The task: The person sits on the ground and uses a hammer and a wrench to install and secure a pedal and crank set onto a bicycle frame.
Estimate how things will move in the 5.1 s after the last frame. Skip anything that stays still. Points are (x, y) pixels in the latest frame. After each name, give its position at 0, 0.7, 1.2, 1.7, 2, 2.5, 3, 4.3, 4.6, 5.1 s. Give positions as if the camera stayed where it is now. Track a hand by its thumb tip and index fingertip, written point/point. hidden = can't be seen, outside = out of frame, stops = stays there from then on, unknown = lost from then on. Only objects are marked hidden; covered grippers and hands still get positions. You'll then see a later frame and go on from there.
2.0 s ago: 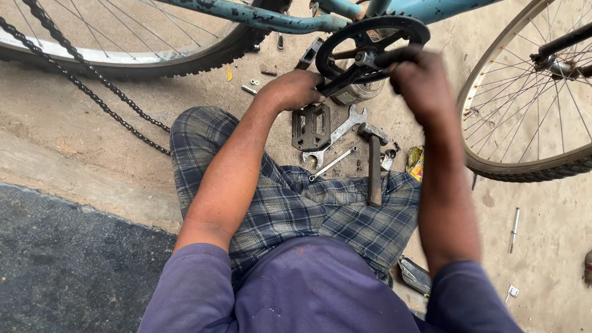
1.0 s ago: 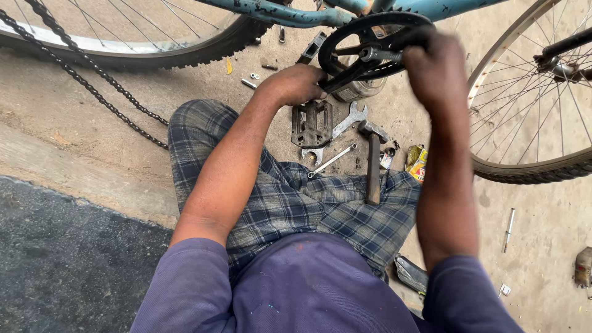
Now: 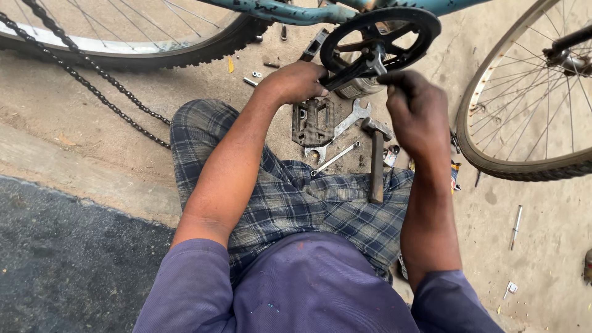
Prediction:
small steel socket wrench: (381, 70) (348, 93) (355, 70) (391, 62) (388, 46) (341, 71) (392, 50) (381, 59) (351, 61) (385, 49)
left hand: (326, 91)/(323, 85) (322, 90)/(321, 83) (319, 89)/(322, 84) (320, 89)/(319, 81) (320, 89)/(318, 80) (313, 85)/(322, 79) (322, 88)/(322, 77) (317, 87)/(320, 76) (316, 87)/(320, 79) (318, 84)/(321, 73)
right hand: (392, 95)/(382, 85) (363, 110)/(358, 97) (337, 97)/(330, 83) (413, 60)/(400, 54) (411, 38)/(399, 33) (323, 91)/(319, 78) (419, 54)/(402, 47) (399, 67)/(384, 59) (328, 75)/(325, 63) (407, 57)/(393, 53)

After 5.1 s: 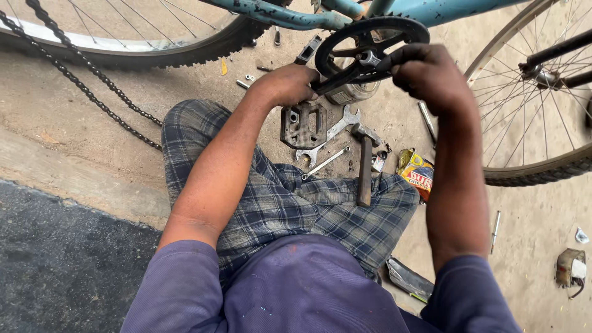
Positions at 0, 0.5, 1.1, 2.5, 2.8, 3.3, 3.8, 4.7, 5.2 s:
small steel socket wrench: (379, 63) (350, 70) (384, 60) (372, 64) (349, 76) (366, 68) (346, 66) stops
black chainring with crank arm: (370, 52) (372, 54) (371, 53) (369, 57) (366, 53) (363, 52) (358, 48) (362, 54) (353, 44)
left hand: (314, 95)/(317, 85) (310, 97)/(316, 93) (315, 97)/(316, 89) (314, 100)/(316, 88) (309, 98)/(313, 91) (311, 97)/(309, 88) (305, 101)/(307, 95) stops
right hand: (399, 72)/(386, 68) (323, 90)/(317, 81) (408, 64)/(395, 61) (392, 76)/(378, 74) (329, 95)/(323, 78) (379, 86)/(367, 74) (336, 82)/(330, 68) (366, 64)/(354, 64) (343, 87)/(336, 74)

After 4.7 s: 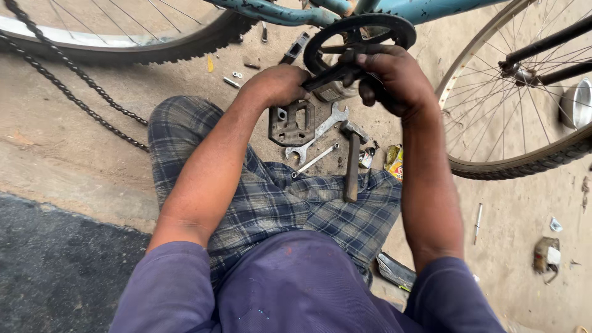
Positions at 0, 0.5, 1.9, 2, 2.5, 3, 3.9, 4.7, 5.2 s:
small steel socket wrench: (339, 58) (339, 57) hidden hidden (391, 146) (381, 150) (368, 144) (330, 139) (330, 139)
black chainring with crank arm: (357, 47) (347, 37) (356, 69) (354, 69) (331, 12) (317, 31) (291, 42) (284, 69) (281, 37)
dark platform pedal: (291, 123) (295, 120) (315, 147) (315, 147) (341, 105) (233, 80) (276, 119) (292, 113) (297, 105)
wooden-handled hammer: (352, 160) (352, 160) (352, 160) (352, 160) (352, 160) (352, 160) (352, 160) (458, 165) (409, 155)
left hand: (305, 94)/(305, 88) (301, 93)/(302, 91) (319, 123)/(315, 113) (321, 125)/(316, 114) (349, 112)/(330, 98) (218, 73)/(205, 62) (288, 88)/(272, 83) (296, 81)/(278, 69) (318, 108)/(289, 85)
right hand: (361, 57)/(348, 57) (338, 81)/(330, 68) (376, 92)/(360, 87) (383, 85)/(368, 78) (395, 132)/(391, 121) (381, 139)/(377, 131) (368, 139)/(363, 136) (355, 140)/(373, 127) (353, 126)/(348, 129)

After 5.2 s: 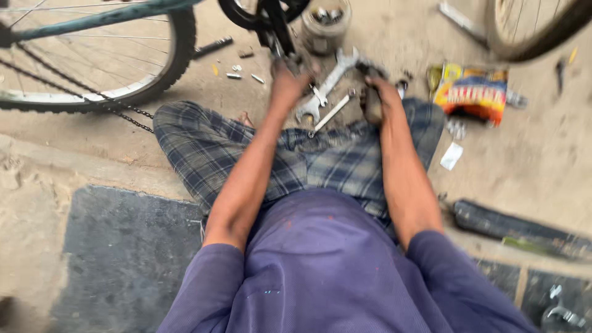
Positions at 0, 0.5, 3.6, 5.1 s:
small steel socket wrench: (319, 95) hidden hidden outside
black chainring with crank arm: (265, 9) outside outside outside
dark platform pedal: (296, 68) (325, 64) (292, 71) (297, 72)
wooden-handled hammer: (372, 91) (287, 49) (338, 114) (338, 114)
left hand: (315, 66)/(286, 51) (315, 60)/(332, 57) (302, 27)/(295, 26) (299, 20)/(299, 17)
right hand: (367, 79)/(366, 83) (310, 53)/outside unknown

